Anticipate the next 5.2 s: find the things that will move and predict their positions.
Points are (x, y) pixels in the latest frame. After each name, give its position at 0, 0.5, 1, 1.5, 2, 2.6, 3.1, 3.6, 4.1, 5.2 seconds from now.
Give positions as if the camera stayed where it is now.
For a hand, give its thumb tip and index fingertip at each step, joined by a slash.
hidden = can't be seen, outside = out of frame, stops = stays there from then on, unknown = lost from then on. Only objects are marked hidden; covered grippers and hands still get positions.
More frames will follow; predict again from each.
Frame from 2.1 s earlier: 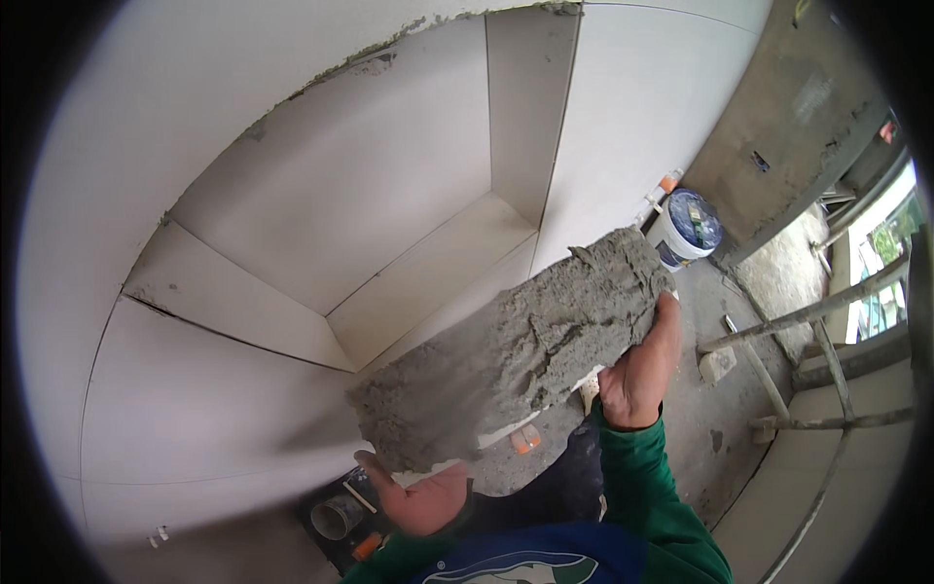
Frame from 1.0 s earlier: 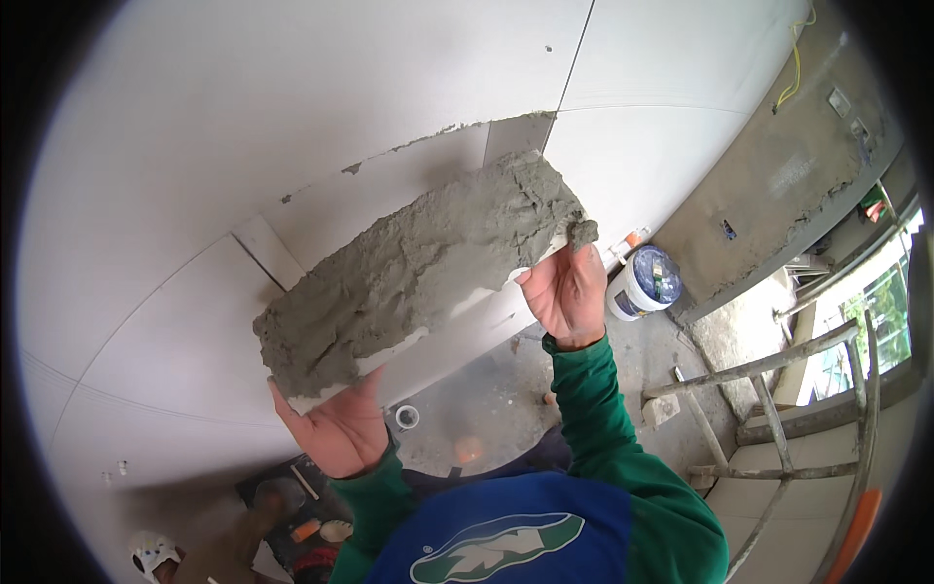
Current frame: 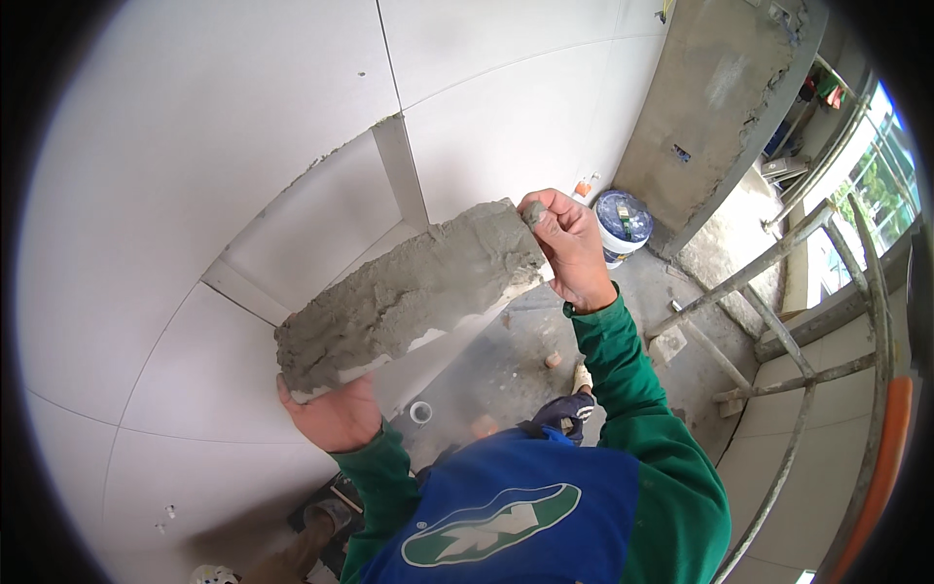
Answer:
long white tile coated with grey mortar: (413, 296) (427, 299) (436, 293) (427, 284) (429, 288) (411, 297) (405, 292) (393, 319) (350, 309) (345, 315)
left hand: (281, 374)/(293, 327) (284, 366)/(296, 322) (295, 351)/(310, 304) (304, 339)/(320, 292) (310, 363)/(340, 308) (303, 383)/(330, 323) (313, 378)/(328, 325) (293, 412)/(293, 360) (266, 418)/(265, 369) (266, 422)/(265, 373)
right hand: (538, 209)/(519, 204) (550, 248)/(531, 202) (552, 184)/(540, 158) (543, 200)/(499, 186) (529, 212)/(527, 179) (494, 202)/(484, 195) (429, 234)/(419, 210) (515, 263)/(494, 251) (452, 277)/(436, 268) (467, 140)/(439, 128)

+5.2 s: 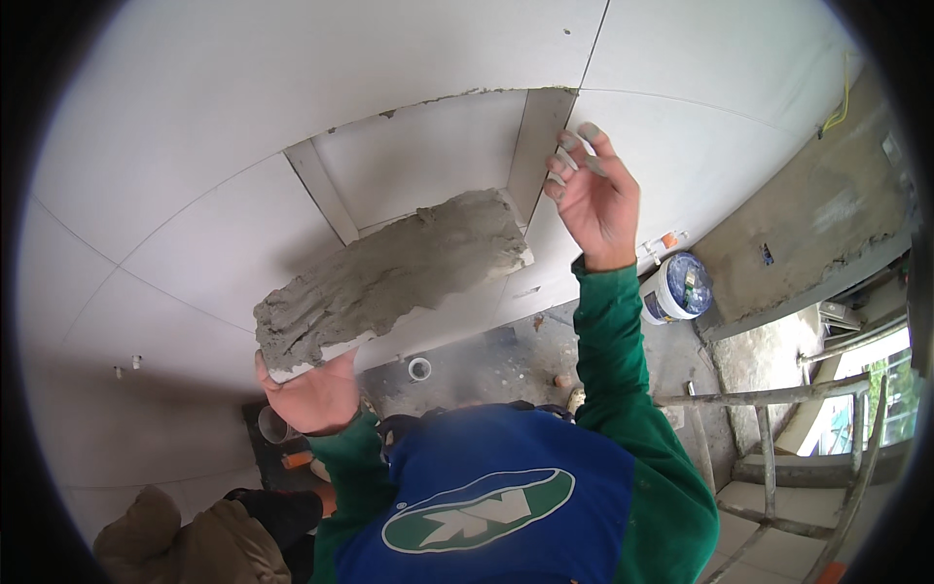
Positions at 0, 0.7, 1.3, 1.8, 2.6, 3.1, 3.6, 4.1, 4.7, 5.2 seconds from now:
long white tile coated with grey mortar: (394, 276) (422, 298) (453, 312) (421, 259) (430, 194) (423, 168) (426, 163) (435, 123) (422, 112) (423, 119)
left hand: (262, 352)/(281, 301) (274, 339)/(299, 297) (289, 331)/(321, 294) unknown
right hand: (609, 160)/(587, 130) (576, 322)/(616, 268) (547, 351)/(552, 332) (567, 289)/(548, 259) (562, 181)/(534, 191) (546, 147)/(520, 167) (538, 148)/(510, 163) (536, 125)/(495, 115) (520, 111)/(483, 126) (525, 105)/(493, 124)

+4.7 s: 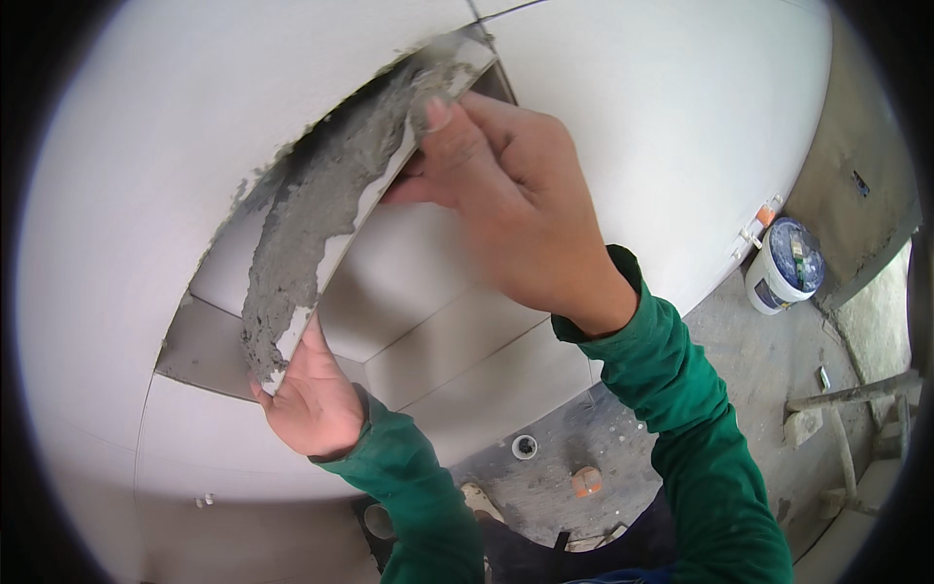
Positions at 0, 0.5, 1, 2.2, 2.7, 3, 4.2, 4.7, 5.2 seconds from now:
long white tile coated with grey mortar: (336, 187) (331, 199) (296, 247) (292, 246) (278, 245) (273, 244) (292, 281) (318, 275) (327, 298)
left hand: (252, 359)/(257, 301) (252, 362)/(253, 299) (245, 370)/(226, 297) (249, 379)/(237, 271) (240, 384)/(225, 287) (215, 375)/(213, 266) (229, 414)/(236, 343) (230, 422)/(247, 370) (237, 447)/(242, 410)
right hand: (424, 105)/(403, 167) (433, 91)/(410, 157) (469, 70)/(434, 108) (487, 56)/(457, 80) (475, 57)/(452, 87) (469, 54)/(442, 79) (509, 152)/(481, 195) (519, 187)/(490, 233) (540, 225)/(520, 249)

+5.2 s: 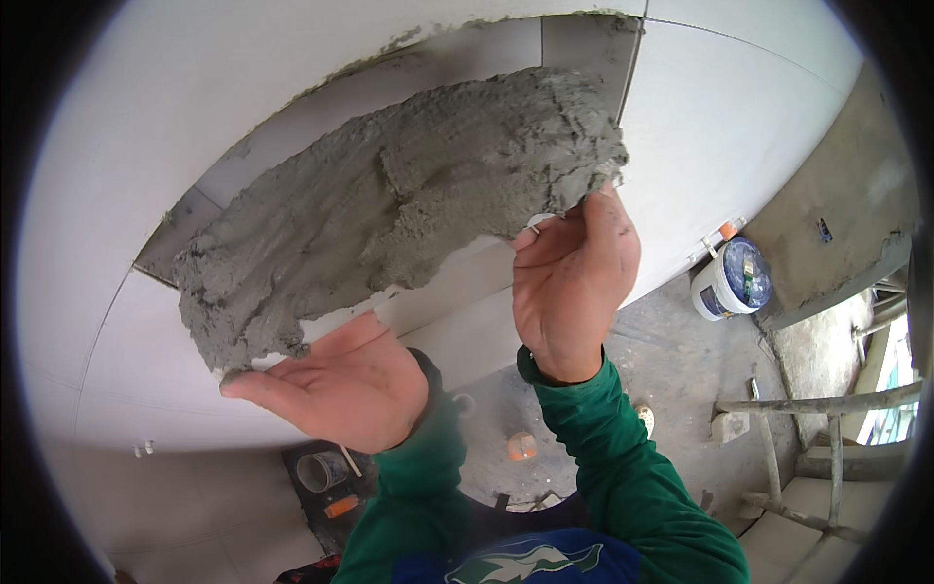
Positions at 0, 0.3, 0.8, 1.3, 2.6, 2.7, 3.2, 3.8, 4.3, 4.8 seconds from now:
long white tile coated with grey mortar: (394, 197) (377, 172) (385, 137) (337, 163) (323, 172) (322, 169) (279, 177) (280, 154) (336, 121) (413, 66)
left hand: (222, 381)/(233, 332) (208, 375)/(208, 286) (203, 321)/(212, 244) (211, 304)/(224, 248) (185, 324)/(219, 207) (186, 312)/(228, 205) (168, 309)/(269, 258) (134, 302)/(181, 150) (150, 269)/(178, 170) (137, 247)/(178, 158)
right hand: (602, 181)/(580, 195) (576, 147)/(544, 171) (568, 124)/(534, 134) (578, 132)/(550, 116) (579, 153)/(546, 141) (583, 147)/(549, 127) (569, 144)/(523, 118) (570, 113)/(525, 71) (586, 95)/(541, 55) (570, 68)/(512, 39)

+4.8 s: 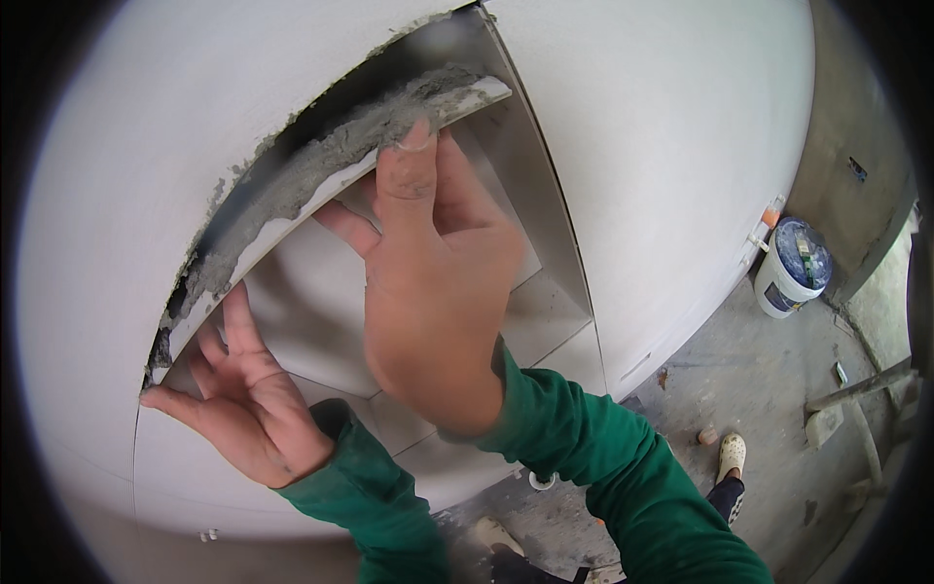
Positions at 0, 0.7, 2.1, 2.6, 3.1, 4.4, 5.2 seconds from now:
long white tile coated with grey mortar: (299, 190) (299, 217) (302, 182) (245, 273) (230, 269) (298, 225) (278, 265)
left hand: (141, 388)/(163, 311) (143, 404)/(163, 327) (126, 402)/(142, 309) (154, 411)/(145, 342) (139, 400)/(158, 316) (164, 375)/(158, 327) (164, 374)/(187, 327)
right hand: (425, 122)/(372, 118) (424, 136)/(395, 177) (391, 111)/(377, 151) (429, 129)/(392, 142) (436, 72)/(414, 93) (373, 142)/(361, 149) (422, 136)/(409, 159)

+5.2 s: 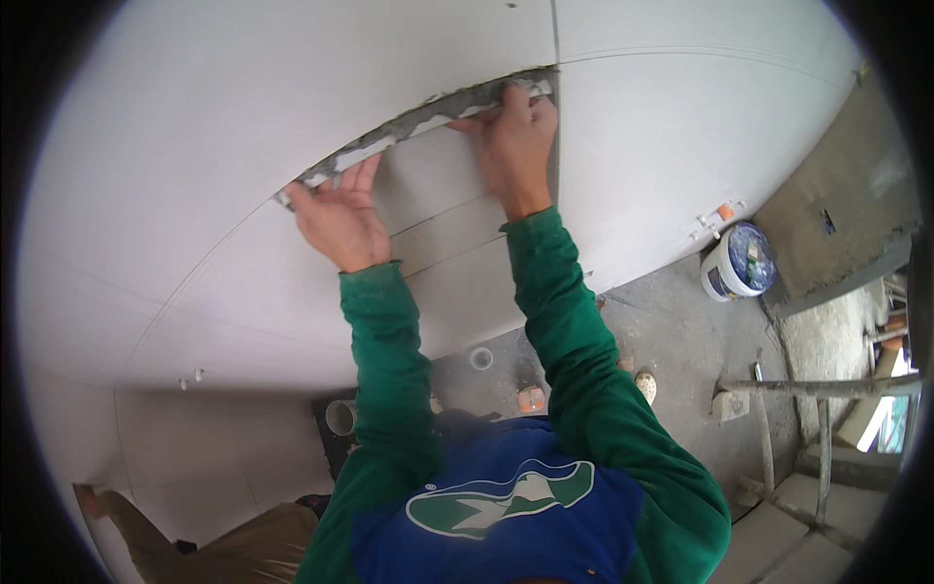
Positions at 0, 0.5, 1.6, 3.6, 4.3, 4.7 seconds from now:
long white tile coated with grey mortar: (412, 128) (415, 123) (414, 126) outside hidden hidden
left hand: (291, 179)/(313, 151) (295, 169)/(320, 144) (298, 171)/(328, 150) (434, 249)/(417, 226) (441, 254)/(430, 222) (440, 243)/(425, 217)
right hand: (509, 90)/(496, 97) (541, 79)/(515, 63) (533, 77)/(524, 80) (385, 370)/(380, 375) (530, 410)/(526, 413) (523, 398)/(520, 407)

